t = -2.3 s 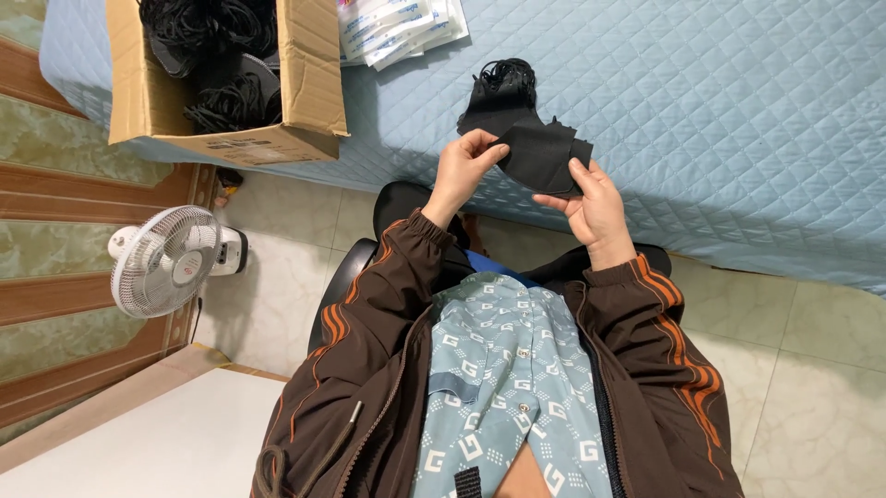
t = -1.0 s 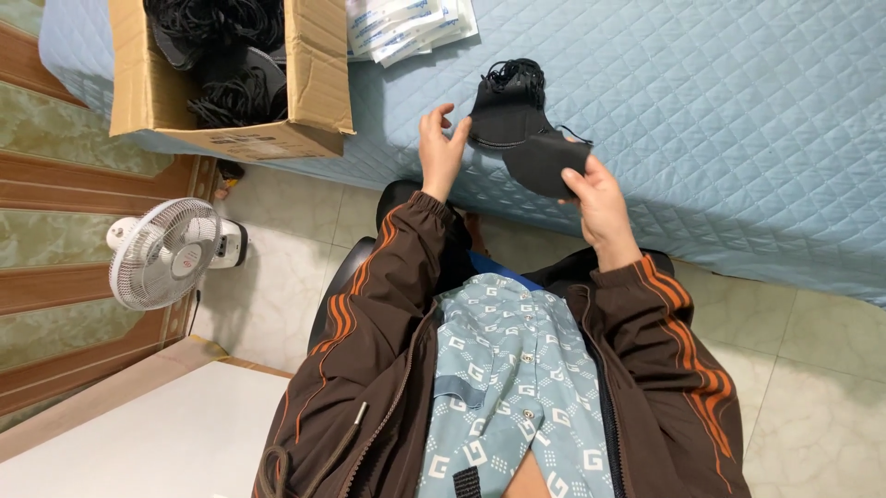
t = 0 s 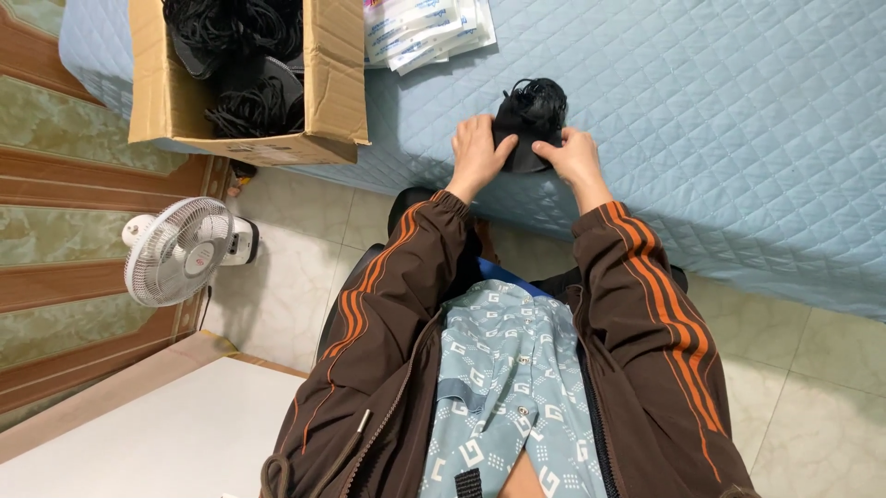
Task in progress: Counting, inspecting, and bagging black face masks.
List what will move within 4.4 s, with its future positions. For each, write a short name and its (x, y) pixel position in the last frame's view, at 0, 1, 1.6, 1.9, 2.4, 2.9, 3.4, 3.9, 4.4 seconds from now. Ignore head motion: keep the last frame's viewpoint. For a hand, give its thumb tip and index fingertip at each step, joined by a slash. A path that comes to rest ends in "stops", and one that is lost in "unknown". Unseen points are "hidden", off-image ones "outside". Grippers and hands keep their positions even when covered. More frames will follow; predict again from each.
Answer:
stack of black face masks: (527, 131) (568, 136) (556, 222) (579, 265) (591, 303) (533, 399) (559, 257) (586, 265) (562, 336)
left hand: (516, 137)/(495, 123) (542, 153)/(489, 81) (538, 193)/(534, 165) (551, 230)/(567, 180) (560, 305)/(515, 151) (508, 299)/(532, 280) (524, 224)/(510, 202) (540, 262)/(490, 152) (478, 285)/(485, 245)
right hand: (531, 148)/(550, 143) (575, 139)/(567, 117) (624, 207)/(705, 137) (541, 240)/(552, 202) (578, 261)/(601, 220) (550, 333)/(578, 204) (628, 287)/(689, 168) (568, 252)/(576, 246) (567, 310)/(676, 218)

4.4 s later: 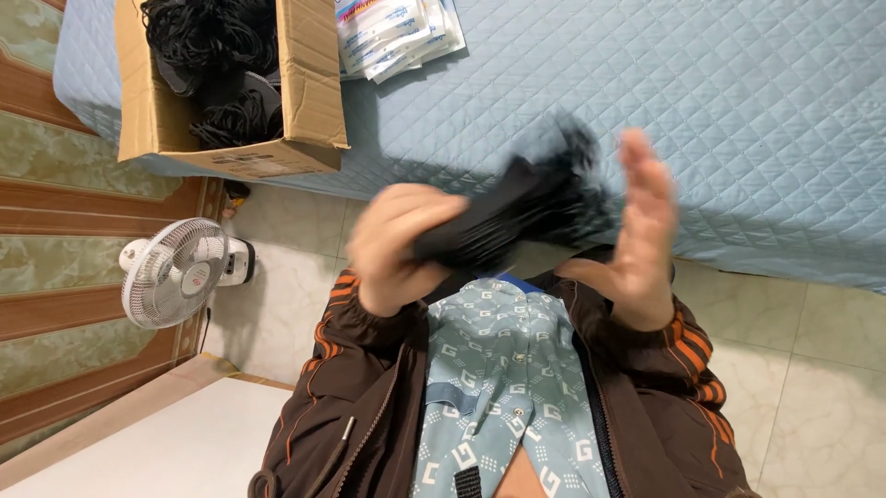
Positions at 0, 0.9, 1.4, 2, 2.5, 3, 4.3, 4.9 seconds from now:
stack of black face masks: (498, 219) (531, 217) (454, 184) (395, 201) (401, 200) (437, 210) (539, 196) (532, 189)
white and blue plastic mask bag: (378, 15) (378, 15) (378, 15) outside outside outside (572, 109) (585, 110)
left hand: (459, 254)/(460, 210) (531, 247)/(520, 206) (451, 199)/(449, 169) (385, 208)/(390, 194) (393, 208)/(396, 194) (429, 218)/(431, 199) (521, 205)/(528, 139) (518, 192)/(523, 130)
right hand: (546, 269)/(636, 162) (550, 235)/(567, 169) (468, 177)/(466, 150) (411, 17)/outside outside outside (576, 164)/(590, 170) (569, 180)/(580, 179)

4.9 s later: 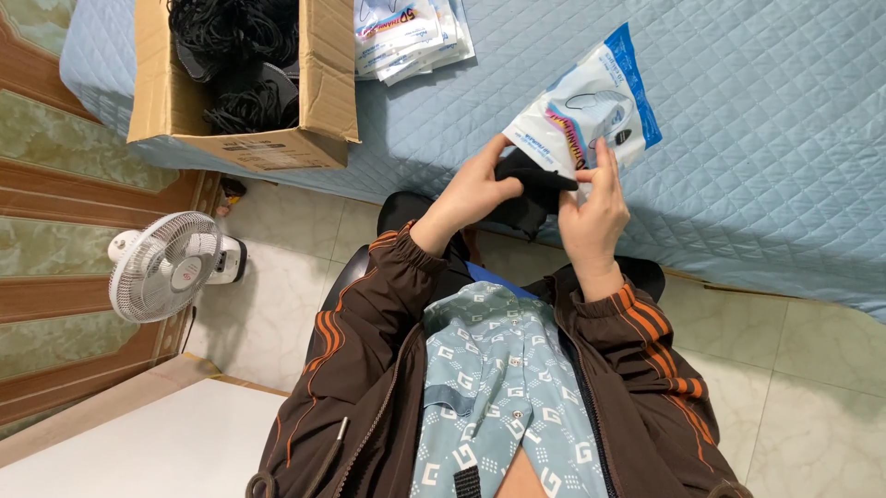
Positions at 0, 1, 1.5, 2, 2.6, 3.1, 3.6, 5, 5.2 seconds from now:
stack of black face masks: (533, 187) (523, 174) (531, 168) (524, 161) (524, 166) hidden hidden hidden hidden
white and blue plastic mask bag: (587, 111) (579, 113) (597, 110) (602, 124) (581, 122) (549, 143) (568, 150) (536, 178) (546, 192)
left hand: (519, 188)/(526, 130) (524, 161)/(510, 129) (537, 189)/(519, 141) (535, 177)/(517, 139) (547, 173)/(545, 141) (541, 185)/(540, 153) (547, 195)/(549, 166) (514, 195)/(511, 178) (525, 211)/(521, 189)
right hand: (566, 183)/(578, 181) (563, 194)/(561, 180) (566, 195)/(571, 176) (558, 202)/(569, 184) (558, 192)/(564, 183) (598, 193)/(658, 182) (566, 192)/(575, 166) (571, 183)/(560, 174) (587, 173)/(572, 157)

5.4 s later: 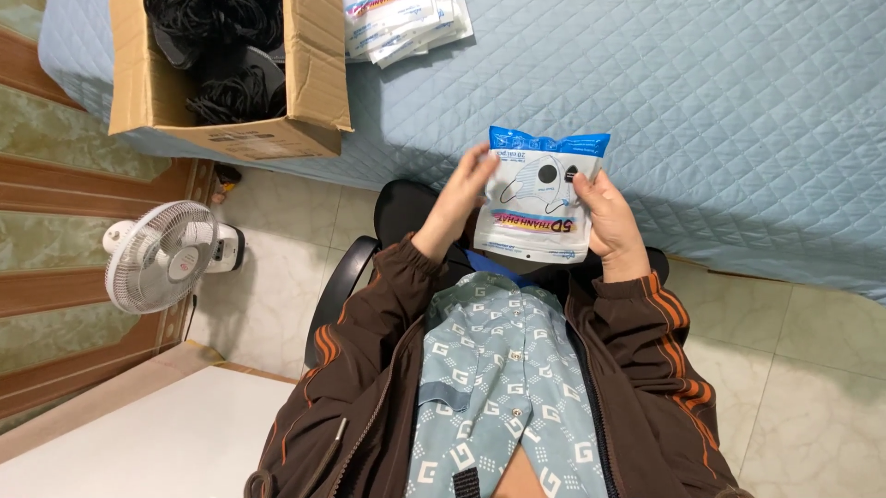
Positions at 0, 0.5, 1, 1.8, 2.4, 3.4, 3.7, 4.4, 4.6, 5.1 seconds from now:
white and blue plastic mask bag: (541, 194) (531, 198) (547, 166) (873, 111) (849, 119) (854, 111) (848, 116) stops
left hand: (497, 153)/(492, 142) (504, 133)/(504, 131) (512, 119)/(497, 126) (532, 161)/(511, 116) (527, 157)/(507, 113) (540, 148)/(519, 103) (539, 151)/(519, 107) (540, 151)/(519, 108) (543, 144)/(521, 100) (465, 118)/(466, 75)
right hand: (575, 174)/(570, 155) (582, 158)/(559, 155) (583, 176)/(573, 165) outside (882, 133)/(884, 117) outside (856, 85)/outside (810, 110)/outside (666, 120)/(713, 106) (583, 117)/(620, 97)

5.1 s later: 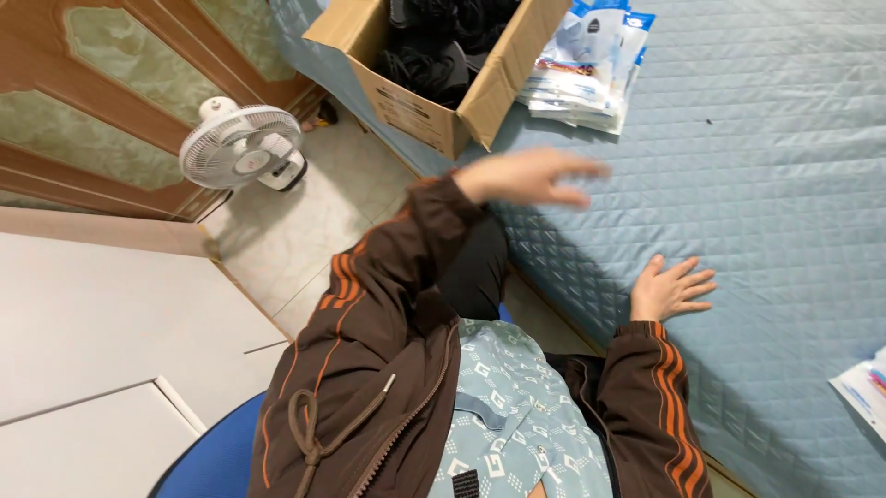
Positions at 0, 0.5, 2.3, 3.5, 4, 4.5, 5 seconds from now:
bunch of black face masks: hidden hidden hidden (640, 151) (637, 287) (655, 265) (634, 235)
left hand: (589, 208)/(607, 175) outside unknown
right hand: (658, 257)/(697, 259) (662, 249)/(702, 254) (659, 253)/(698, 257) (680, 244)/(651, 242) (688, 285)/(640, 263) (667, 274)/(679, 261) (670, 264)/(670, 247)

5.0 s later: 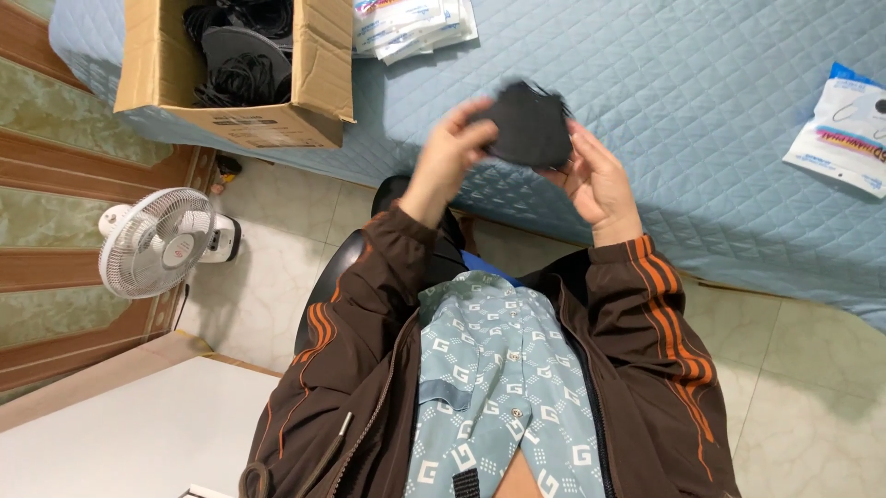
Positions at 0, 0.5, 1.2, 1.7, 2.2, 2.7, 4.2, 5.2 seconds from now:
bunch of black face masks: (527, 127) (441, 55) (483, 98) (523, 146) (544, 142) (545, 150) (617, 130) (620, 133)
black face mask: hidden hidden hidden hidden (537, 144) (537, 153) (511, 113) (522, 117)
left hand: (491, 127)/(487, 98) (404, 78)/(388, 44) (447, 111)/(440, 84) (497, 151)/(489, 123) (512, 152)/(494, 124) (511, 152)/(501, 143) (485, 110)/(481, 107) (540, 139)/(536, 99)
right hand: (573, 136)/(568, 119) (569, 148)/(552, 137) (571, 140)/(521, 150) (568, 150)/(534, 150) (562, 162)/(553, 141) (556, 167)/(554, 146) (626, 148)/(637, 132) (630, 152)/(638, 133)

